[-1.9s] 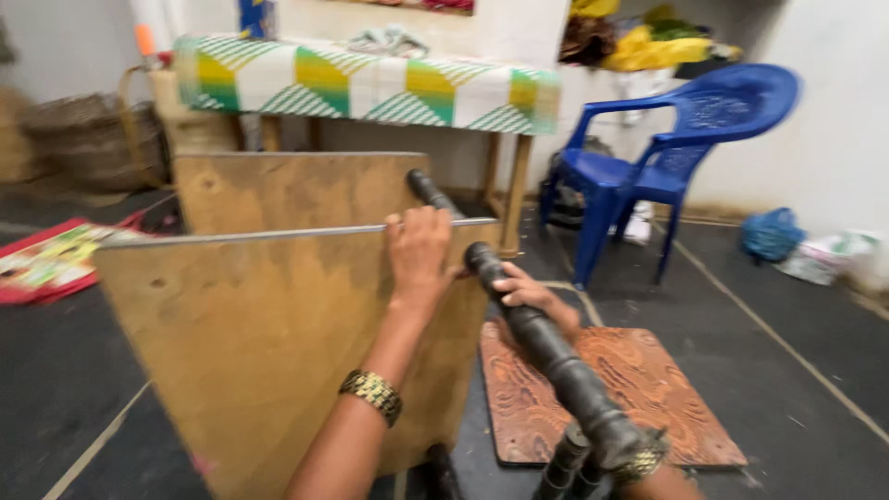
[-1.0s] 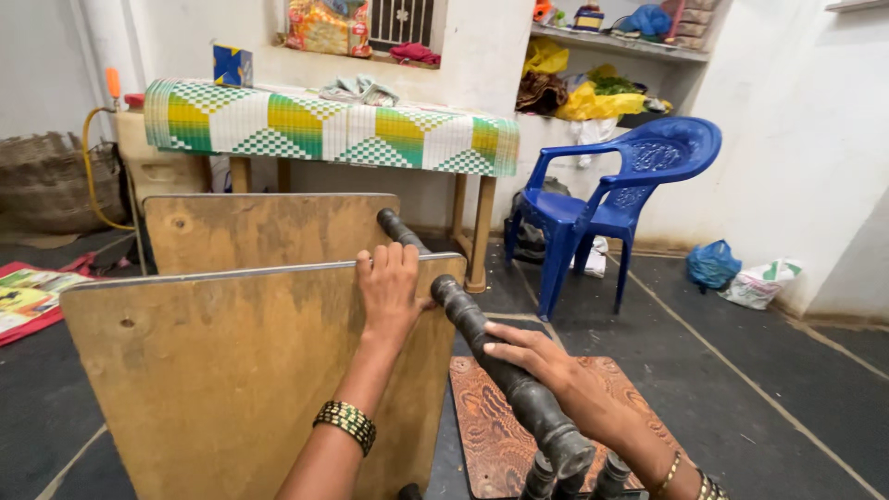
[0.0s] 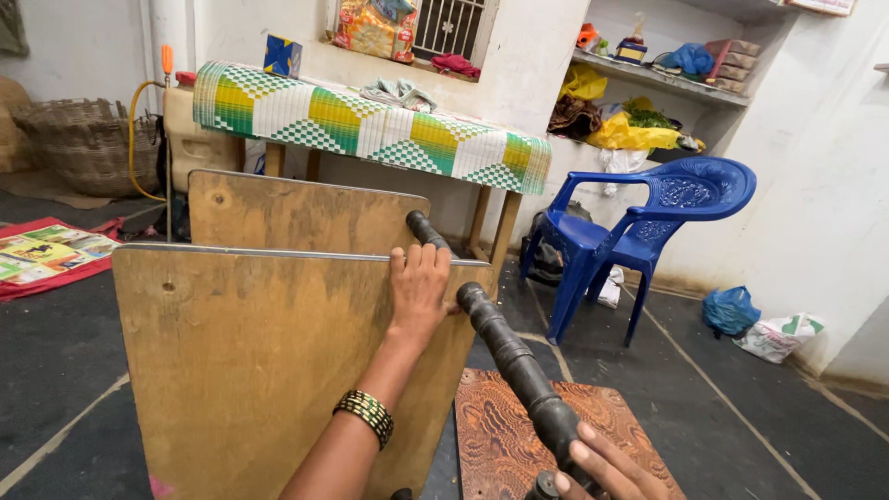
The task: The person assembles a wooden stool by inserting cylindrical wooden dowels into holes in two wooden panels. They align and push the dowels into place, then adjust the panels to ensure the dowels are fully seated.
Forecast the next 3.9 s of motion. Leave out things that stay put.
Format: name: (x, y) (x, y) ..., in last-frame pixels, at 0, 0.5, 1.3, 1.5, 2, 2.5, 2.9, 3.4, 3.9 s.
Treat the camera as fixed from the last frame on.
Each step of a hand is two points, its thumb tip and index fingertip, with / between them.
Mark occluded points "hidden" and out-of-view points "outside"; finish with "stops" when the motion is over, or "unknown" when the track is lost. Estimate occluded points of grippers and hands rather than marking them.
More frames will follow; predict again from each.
black threaded leg segment: (553, 421) (554, 427) (555, 424) (552, 423) (568, 436) (567, 438) (570, 436) (565, 441) (555, 441)
right hand: (563, 487)/(555, 469) (540, 454)/(583, 445) (551, 472)/(575, 423) (552, 484)/(554, 477) (606, 425)/(576, 396) (576, 489)/(603, 448) (575, 497)/(580, 473) (588, 385)/(556, 385) (524, 343)/(477, 348)

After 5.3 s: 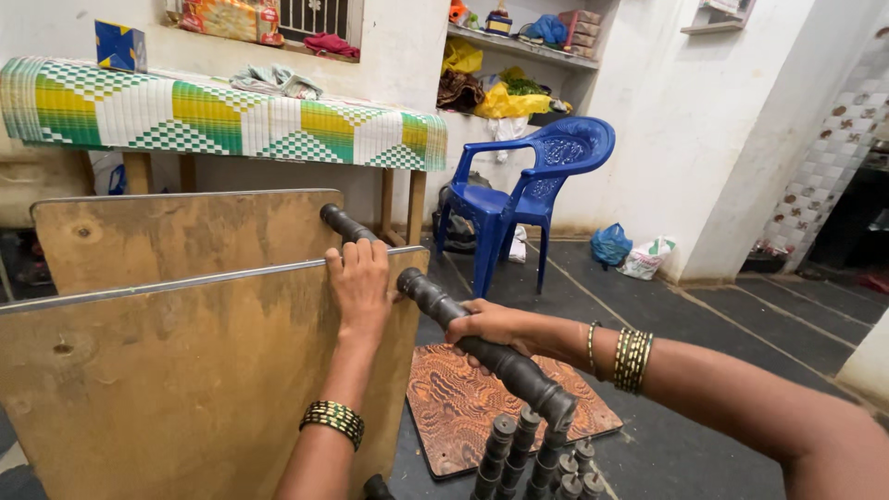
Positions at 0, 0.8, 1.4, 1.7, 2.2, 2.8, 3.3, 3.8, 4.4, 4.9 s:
plywood panel with metal edge: (215, 396) (211, 405) (223, 392) (214, 404) (216, 409) (222, 414) (212, 402) (218, 395) (214, 408) (216, 406)
black threaded leg segment: (528, 381) (515, 387) (521, 386) (518, 389) (504, 375) (518, 374) (516, 384) stops
right hand: (450, 338)/(448, 327) (487, 339)/(474, 347) (480, 337)/(484, 319) (492, 336)/(476, 347) (473, 357)/(473, 307) (509, 399)/(542, 330) (522, 423)/(546, 392) (524, 416)/(548, 377) (512, 423)/(545, 375) (532, 423)/(532, 383)

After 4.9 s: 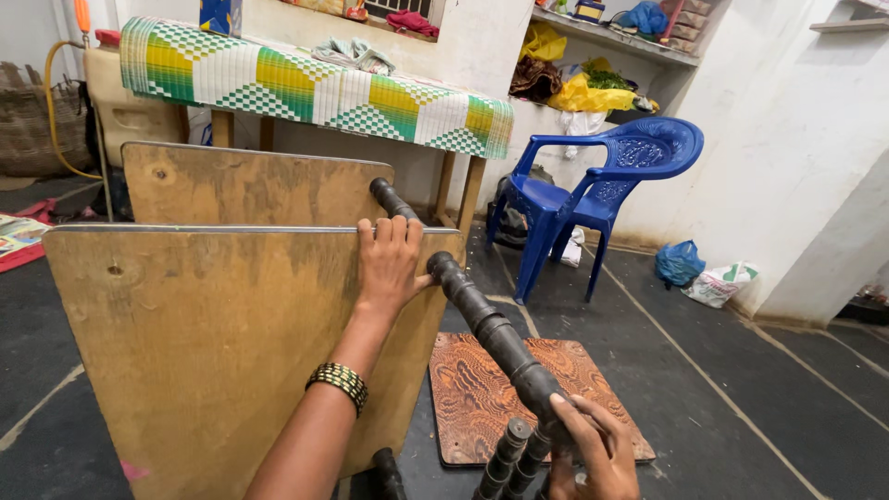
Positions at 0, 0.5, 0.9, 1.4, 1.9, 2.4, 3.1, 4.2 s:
plywood panel with metal edge: (247, 354) (249, 357) (242, 355) (308, 362) (324, 336) (332, 333) (329, 342) (346, 335)
black threaded leg segment: (538, 390) (539, 391) (544, 415) (553, 433) (541, 457) (481, 483) outside outside
left hand: (429, 278)/(407, 222) (427, 276)/(408, 221) (431, 277)/(410, 223) (441, 283)/(419, 232) (441, 280)/(415, 239) (438, 282)/(417, 237) (450, 279)/(423, 239) (439, 282)/(421, 235)
right hand: (550, 439)/(557, 398) (547, 439)/(556, 408) (575, 460)/(589, 435) (584, 471)/(547, 459) (505, 481)/(516, 448) (465, 496)/(472, 482) outside/(471, 491) outside/(479, 480)

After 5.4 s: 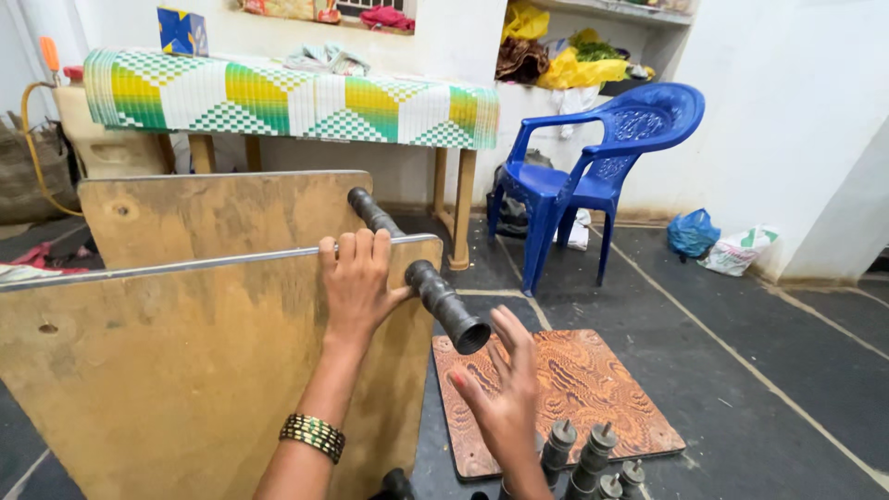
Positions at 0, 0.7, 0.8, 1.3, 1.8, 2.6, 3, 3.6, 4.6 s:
black hollow leg segment: (446, 306) (445, 305) (443, 304) (441, 299) (444, 299) (444, 297) (443, 303) (443, 299) (442, 286)
right hand: (453, 373)/(494, 323) (436, 333)/(444, 331) (445, 338)/(447, 339) (449, 347)/(440, 315) (437, 330)/(479, 329) (437, 338)/(474, 322) (447, 337)/(467, 313) (450, 346)/(439, 316) (439, 316)/(436, 274)

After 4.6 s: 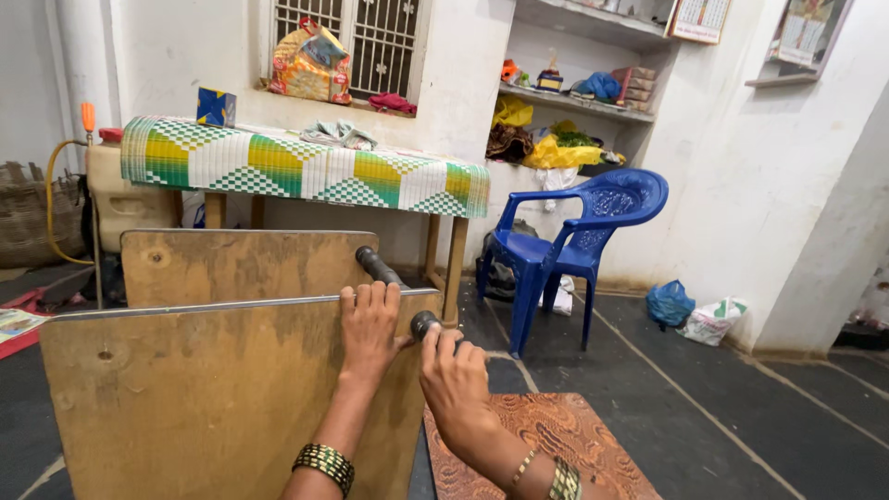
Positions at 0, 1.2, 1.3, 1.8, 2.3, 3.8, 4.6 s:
plywood panel with metal edge: (236, 410) (240, 407) (242, 401) (230, 407) (232, 416) (242, 423) (257, 428)
black hollow leg segment: (442, 340) (445, 340) (448, 342) (448, 352) (441, 351) (449, 361) (454, 358)
right hand: (444, 363)/(443, 325) (431, 357)/(445, 308) (434, 346)/(434, 307) (428, 342)/(435, 304) (425, 361)/(439, 330) (439, 360)/(447, 325) (447, 350)/(458, 334)

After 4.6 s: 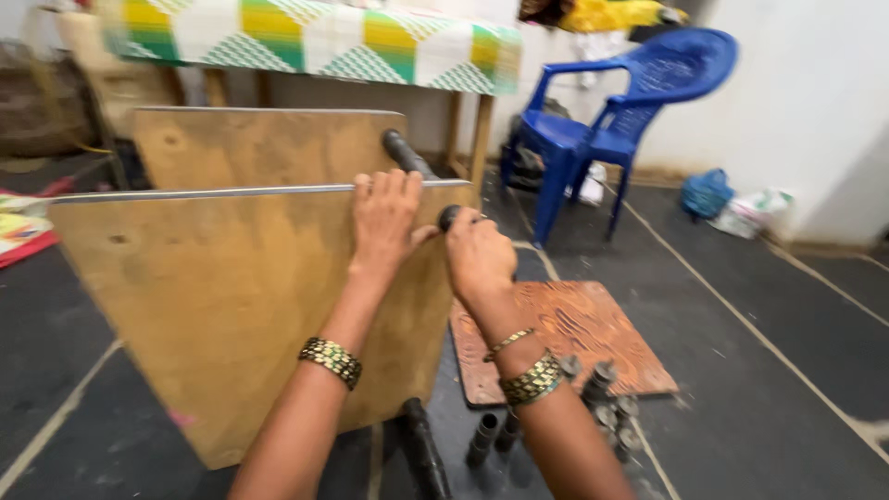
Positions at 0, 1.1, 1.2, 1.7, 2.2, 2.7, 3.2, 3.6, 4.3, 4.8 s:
plywood panel with metal edge: (271, 312) (291, 325) (292, 321) (292, 319) (295, 314) (243, 334) (235, 343) (269, 348) (272, 347) (276, 340)
plywood panel with metal edge: (267, 151) (236, 163) (226, 162) (151, 183) (111, 209) (63, 236) (46, 242) (38, 311) (64, 349) (49, 370)
black hollow leg segment: (475, 243) (473, 233) (472, 228) (459, 203) (436, 187) (390, 193) (385, 197) (382, 194) (357, 174) (336, 162)
left hand: (435, 229)/(410, 177) (183, 232)/(129, 217) (184, 236)/(130, 221) (212, 266)/(132, 231) (198, 267)/(141, 239) (148, 264)/(105, 217) (65, 315)/(63, 287) outside outside outside
right hand: (468, 234)/(479, 218) (465, 233)/(473, 213) (457, 238)/(470, 211) (443, 216)/(453, 187) (427, 203)/(430, 176) (229, 249)/(234, 196) (80, 272)/(136, 263) (179, 279)/(214, 288) (275, 296)/(293, 308) (316, 277)/(330, 295)

